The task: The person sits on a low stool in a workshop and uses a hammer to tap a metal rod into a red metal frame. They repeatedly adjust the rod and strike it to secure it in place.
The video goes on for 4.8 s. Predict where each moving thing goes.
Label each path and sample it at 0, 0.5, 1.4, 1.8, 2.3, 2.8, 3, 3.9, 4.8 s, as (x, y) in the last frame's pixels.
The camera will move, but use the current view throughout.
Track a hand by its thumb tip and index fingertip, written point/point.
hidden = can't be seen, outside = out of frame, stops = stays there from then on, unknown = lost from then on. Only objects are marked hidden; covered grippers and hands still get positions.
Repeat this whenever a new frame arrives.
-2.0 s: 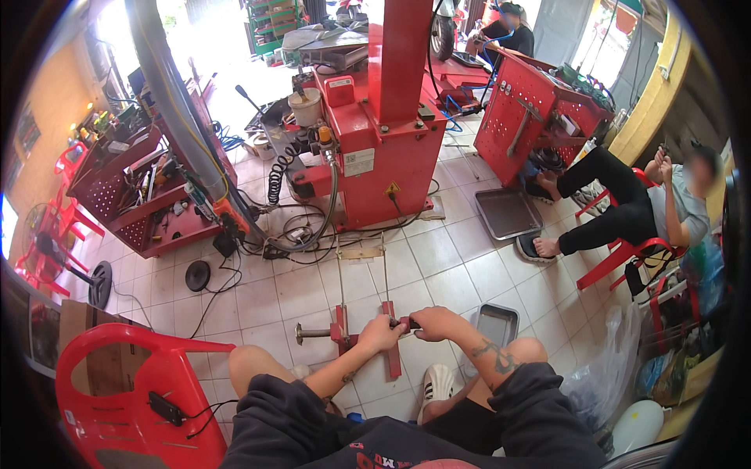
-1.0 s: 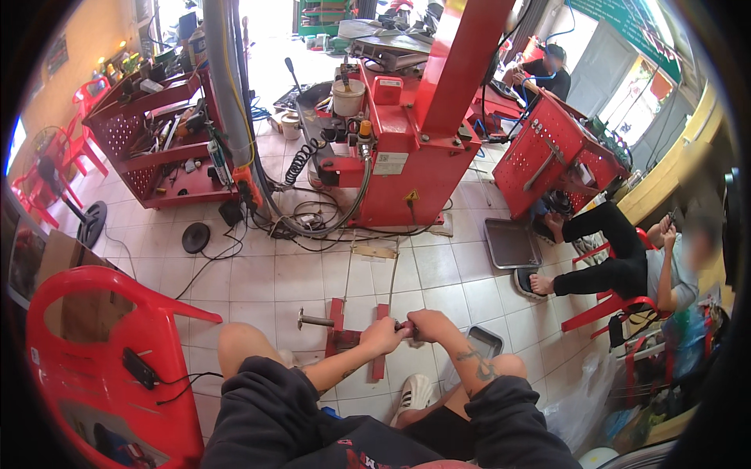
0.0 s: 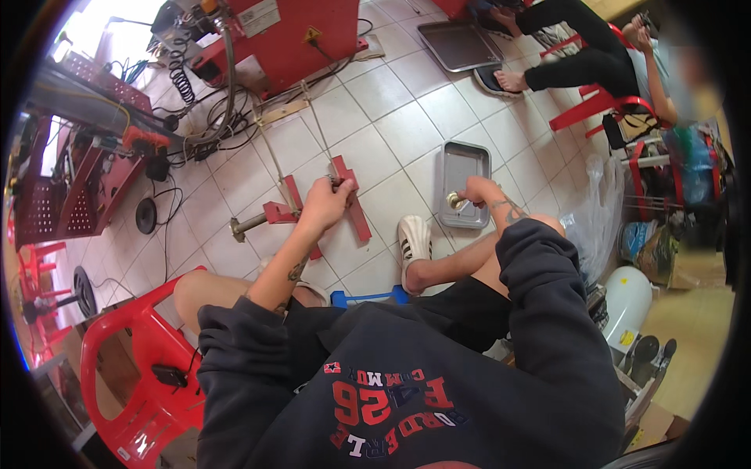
threaded metal rod with disc head: (248, 225) (248, 225) hidden hidden (290, 199) (285, 204) stops
left hand: (353, 183)/(349, 193) (354, 179)/(348, 190) (276, 205)/(254, 211) (290, 199)/(261, 197) (302, 209)/(276, 174) (278, 182)/(282, 184) (283, 180)/(284, 184) (285, 189)/(289, 198) (293, 183)/(292, 189)
right hand: (459, 196)/(475, 203) (466, 206)/(471, 208) (369, 204)/(363, 156) (370, 190)/(371, 179) (363, 187)/(358, 161) (315, 206)/(317, 187) (312, 207)/(311, 190) (311, 201)/(306, 187) (309, 200)/(305, 184)

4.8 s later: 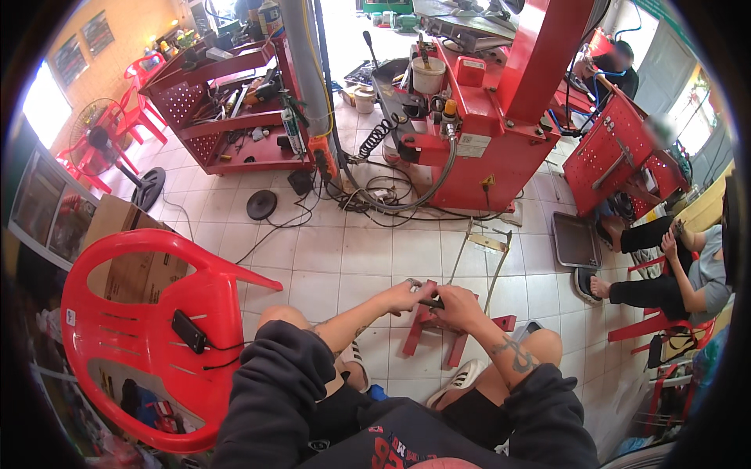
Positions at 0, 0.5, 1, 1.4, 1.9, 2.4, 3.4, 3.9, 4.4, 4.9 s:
threaded metal rod with disc head: (431, 303) (428, 300) (546, 243) (536, 299) (524, 346) (513, 376) (512, 371) (512, 371) (512, 371) hidden
silver wrench: hidden hidden hidden hidden hidden hidden (527, 360) (567, 305) (492, 319) (447, 326)
left hand: (432, 291)/(420, 293) (425, 299)/(413, 299) (446, 287)/(437, 283) (457, 316)/(450, 294) (452, 321)/(451, 302) (447, 316)/(449, 302) (445, 320)/(449, 305) (446, 321)/(445, 308) (439, 299)/(427, 303) (438, 308)/(432, 319)
right hand: (434, 310)/(437, 297) (431, 308)/(433, 300) (540, 252)/(538, 257) (542, 370)/(543, 381) (517, 382)/(520, 392) (519, 380)/(523, 389) (522, 359)/(526, 360) (570, 298)/(563, 292) (493, 312)/(489, 297) (447, 339)/(449, 318)

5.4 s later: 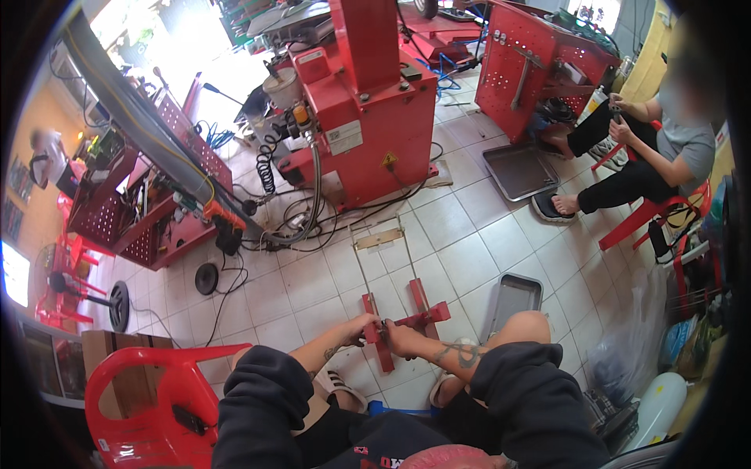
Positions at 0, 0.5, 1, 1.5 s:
right hand: (390, 339)/(387, 324) (384, 344)/(382, 335) (395, 334)/(388, 334) (381, 349)/(378, 342)

